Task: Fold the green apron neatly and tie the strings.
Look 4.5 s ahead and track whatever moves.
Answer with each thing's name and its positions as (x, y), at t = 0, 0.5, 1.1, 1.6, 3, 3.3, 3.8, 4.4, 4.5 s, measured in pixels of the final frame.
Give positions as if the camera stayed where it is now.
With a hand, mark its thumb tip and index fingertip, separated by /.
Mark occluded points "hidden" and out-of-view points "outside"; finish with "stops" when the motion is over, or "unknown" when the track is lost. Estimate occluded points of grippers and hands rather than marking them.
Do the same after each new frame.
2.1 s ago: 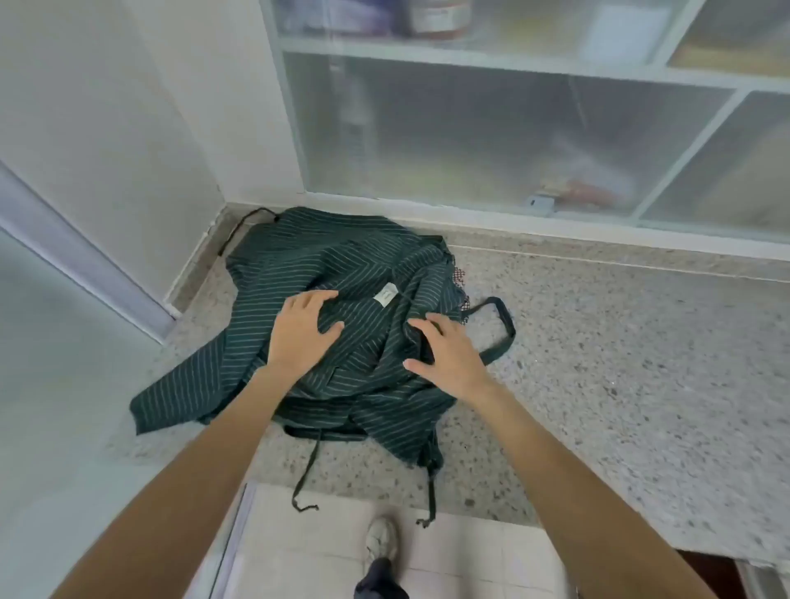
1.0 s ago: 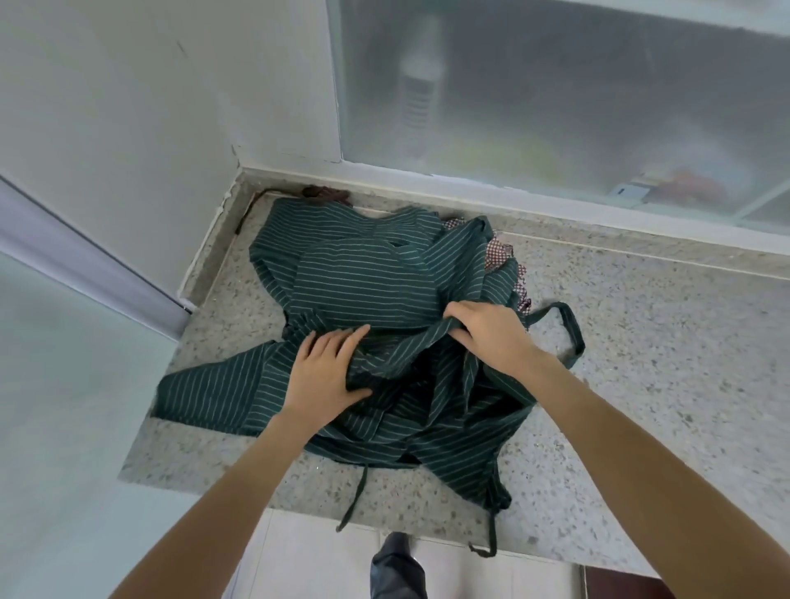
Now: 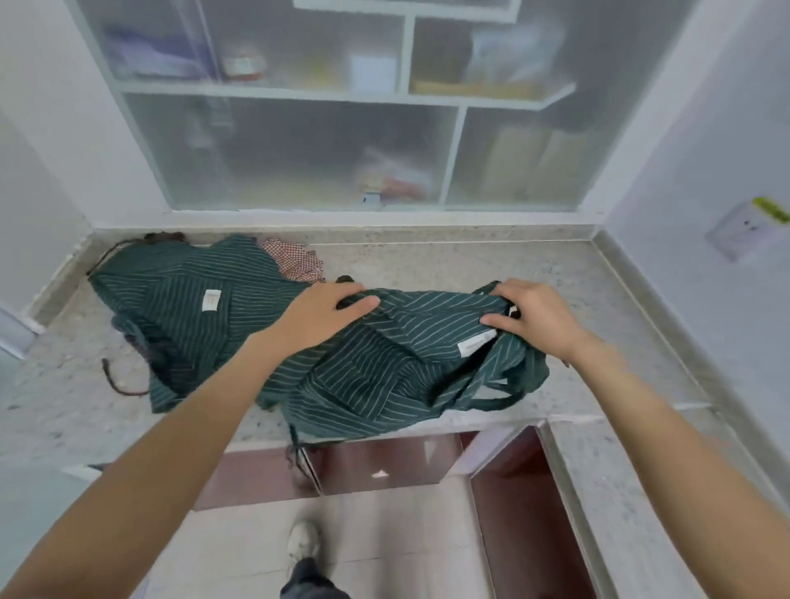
green striped apron: (401, 358) (528, 446) (528, 405) (503, 341) (483, 262) (487, 310) (469, 308) (476, 305) (475, 312)
left hand: (382, 296)/(371, 290) (480, 373)/(466, 365) (523, 343)/(532, 340) (489, 244)/(482, 248) (422, 299)/(425, 291) (422, 345)/(421, 337) (444, 317)/(447, 293) (432, 337)/(429, 336) (424, 361)/(422, 359)
right hand: (481, 319)/(489, 299) (583, 324)/(589, 321) (578, 331)/(577, 298) (619, 284)/(611, 261) (581, 302)/(567, 293) (568, 368)/(554, 358) (498, 341)/(497, 319) (530, 349)/(530, 348) (531, 374)/(530, 372)

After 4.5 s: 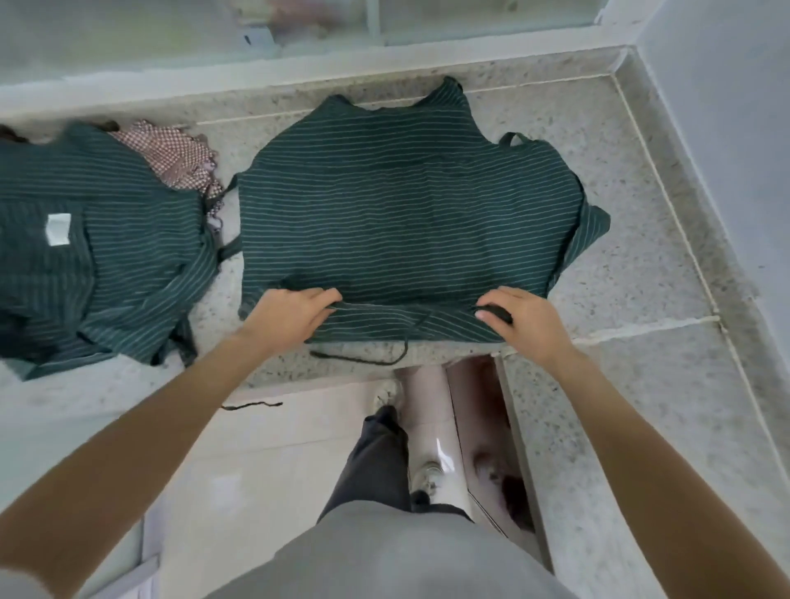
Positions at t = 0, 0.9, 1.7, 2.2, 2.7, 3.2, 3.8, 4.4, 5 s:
green striped apron: (405, 228) (401, 261) (376, 199) (370, 204) (386, 228) (418, 245) (428, 234) (440, 235) (449, 240)
left hand: (331, 307)/(332, 300) (344, 225)/(350, 210) (350, 114)/(354, 106) (279, 107)/(285, 84) (367, 155)/(366, 126) (559, 197)/(566, 165) (554, 207)/(545, 206) (560, 204)/(560, 203) (583, 239)/(590, 206)
right hand: (478, 311)/(479, 305) (446, 230)/(442, 225) (391, 155)/(391, 126) (393, 147)/(398, 118) (478, 172)/(478, 158) (605, 238)/(604, 235) (645, 297)/(661, 287) (585, 218)/(580, 216) (609, 235)/(625, 217)

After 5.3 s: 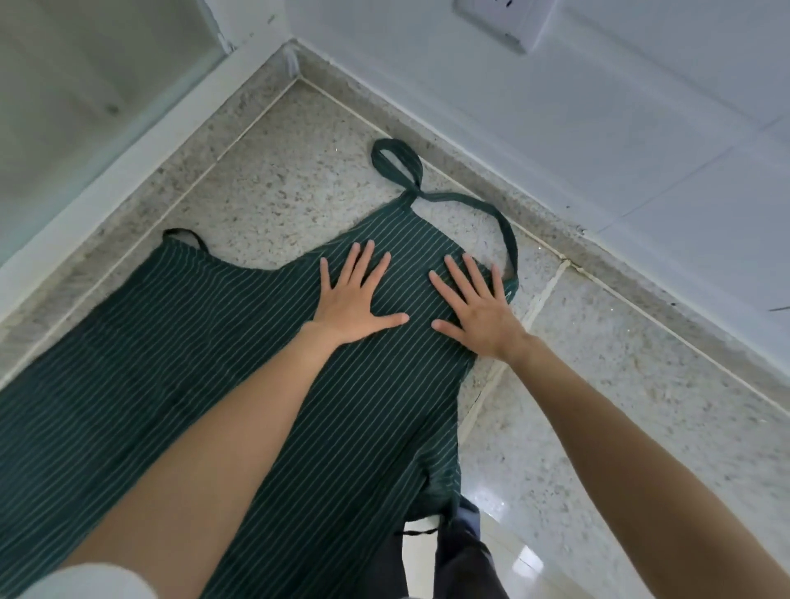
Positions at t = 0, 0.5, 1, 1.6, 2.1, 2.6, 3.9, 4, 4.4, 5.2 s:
green striped apron: (296, 451) (296, 451) (286, 505) (271, 523) (245, 494) (214, 455) (246, 387) (246, 380) stops
left hand: (406, 317)/(387, 252) (396, 463)/(392, 431) (467, 520)/(445, 499) (428, 594)/(407, 578) outside outside outside outside (106, 364)/(89, 336) (231, 247)/(216, 221)
right hand: (432, 316)/(435, 273) (456, 491)/(442, 486) (461, 497)/(458, 494) (411, 568)/(393, 575) (383, 456)/(383, 444) (258, 372)/(254, 366) (177, 254)/(157, 239) (168, 259)/(144, 232) (167, 374)/(153, 368) (313, 210)/(305, 199)

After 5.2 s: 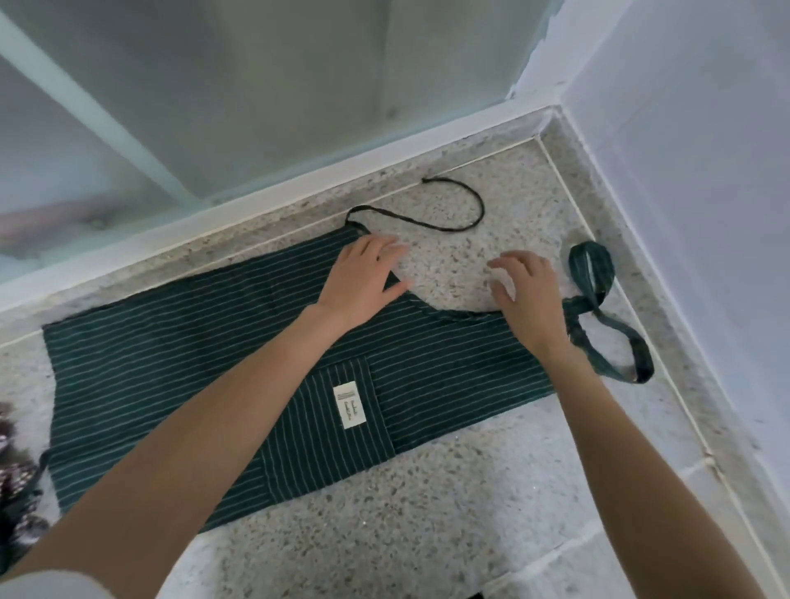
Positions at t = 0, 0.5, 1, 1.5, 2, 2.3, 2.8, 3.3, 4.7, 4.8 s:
green striped apron: (327, 377) (304, 378) (338, 389) (341, 393) (327, 474) (313, 433) (314, 394) (300, 396) (299, 466) (297, 469)
left hand: (410, 279)/(407, 245) (460, 399)/(468, 331) (476, 426)/(479, 354) (287, 514)/(271, 472) (226, 552)/(228, 532) (144, 466)/(147, 453) (141, 412)/(147, 405) (186, 401)/(184, 379) (357, 368)/(355, 353) (353, 365)/(347, 357)
right hand: (497, 282)/(495, 266) (564, 315)/(566, 314) (522, 372)/(514, 342) (379, 480)/(356, 450) (400, 488)/(415, 464) (361, 374)/(363, 353) (343, 312)/(357, 308) (345, 316)/(349, 303) (519, 409)/(515, 399) (527, 380)/(526, 375)

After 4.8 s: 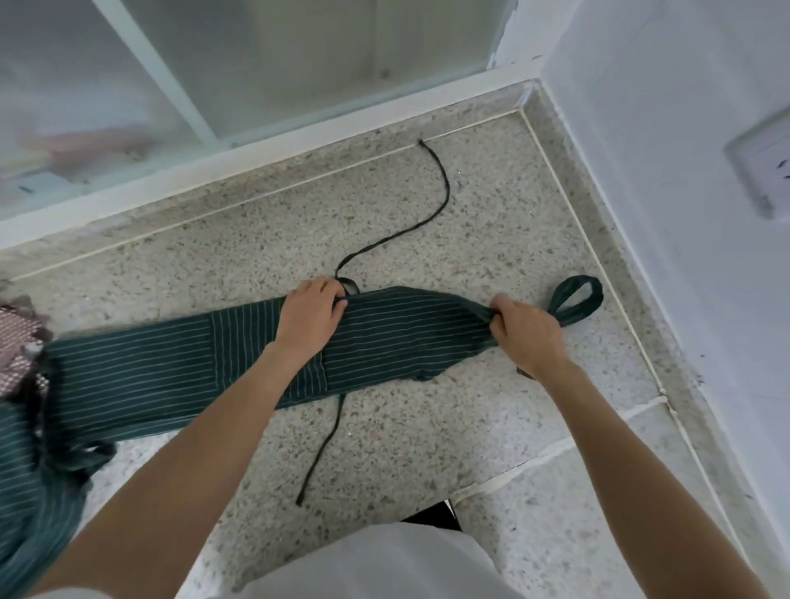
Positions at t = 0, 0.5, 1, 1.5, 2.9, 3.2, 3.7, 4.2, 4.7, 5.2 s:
green striped apron: (290, 364) (308, 346) (317, 349) (317, 349) (280, 370) (279, 372) (268, 375) (319, 372) (330, 377) (330, 378)
left hand: (344, 297)/(339, 292) (336, 290)/(327, 288) (345, 323)/(345, 311) (206, 407)/(199, 384) (324, 388)/(326, 362) (251, 405)/(215, 361) (202, 436)/(145, 398) (217, 436)/(222, 391) (222, 435)/(235, 394) (228, 335)/(221, 317)
right hand: (496, 313)/(497, 311) (506, 278)/(515, 277) (477, 306)/(483, 289) (331, 386)/(324, 351) (366, 344)/(360, 339) (311, 344)/(336, 324) (309, 351)/(331, 337) (414, 372)/(432, 344) (435, 368)/(447, 346) (441, 354)/(469, 324)

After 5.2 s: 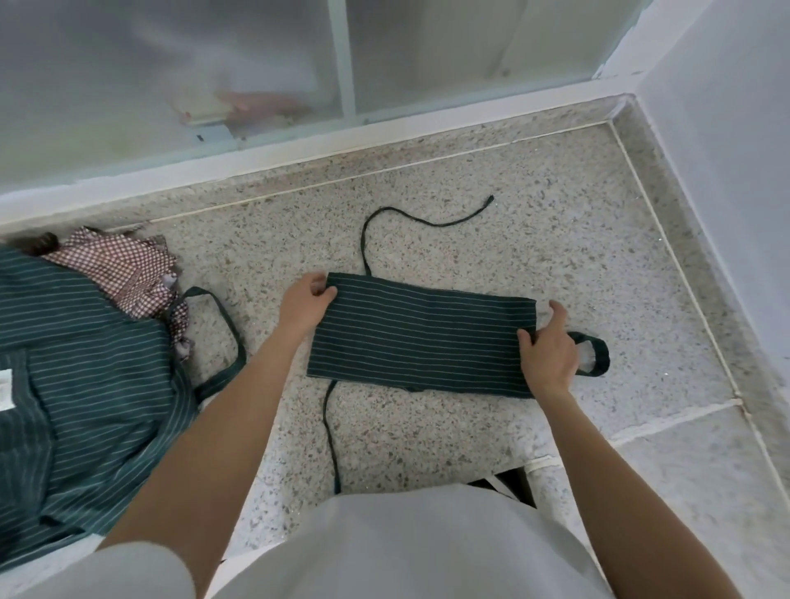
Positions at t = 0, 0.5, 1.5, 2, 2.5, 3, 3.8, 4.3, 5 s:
green striped apron: (426, 336) (404, 317) (475, 315) (482, 282) (479, 288) (479, 289) (485, 268) (459, 300) (422, 301)
left hand: (334, 288)/(326, 273) (312, 319)/(292, 304) (387, 358)/(392, 350) (459, 232)/(447, 223) (460, 235)/(453, 229) (440, 339)/(457, 279) (452, 248)/(437, 256) (433, 270)/(425, 257) (426, 326)/(416, 279)
right hand: (526, 329)/(556, 303) (503, 263)/(499, 254) (481, 386)/(480, 351) (499, 333)/(503, 325) (510, 325)/(516, 336) (492, 349)/(502, 309) (528, 256)/(537, 262) (490, 323)/(497, 345) (517, 325)/(520, 325)

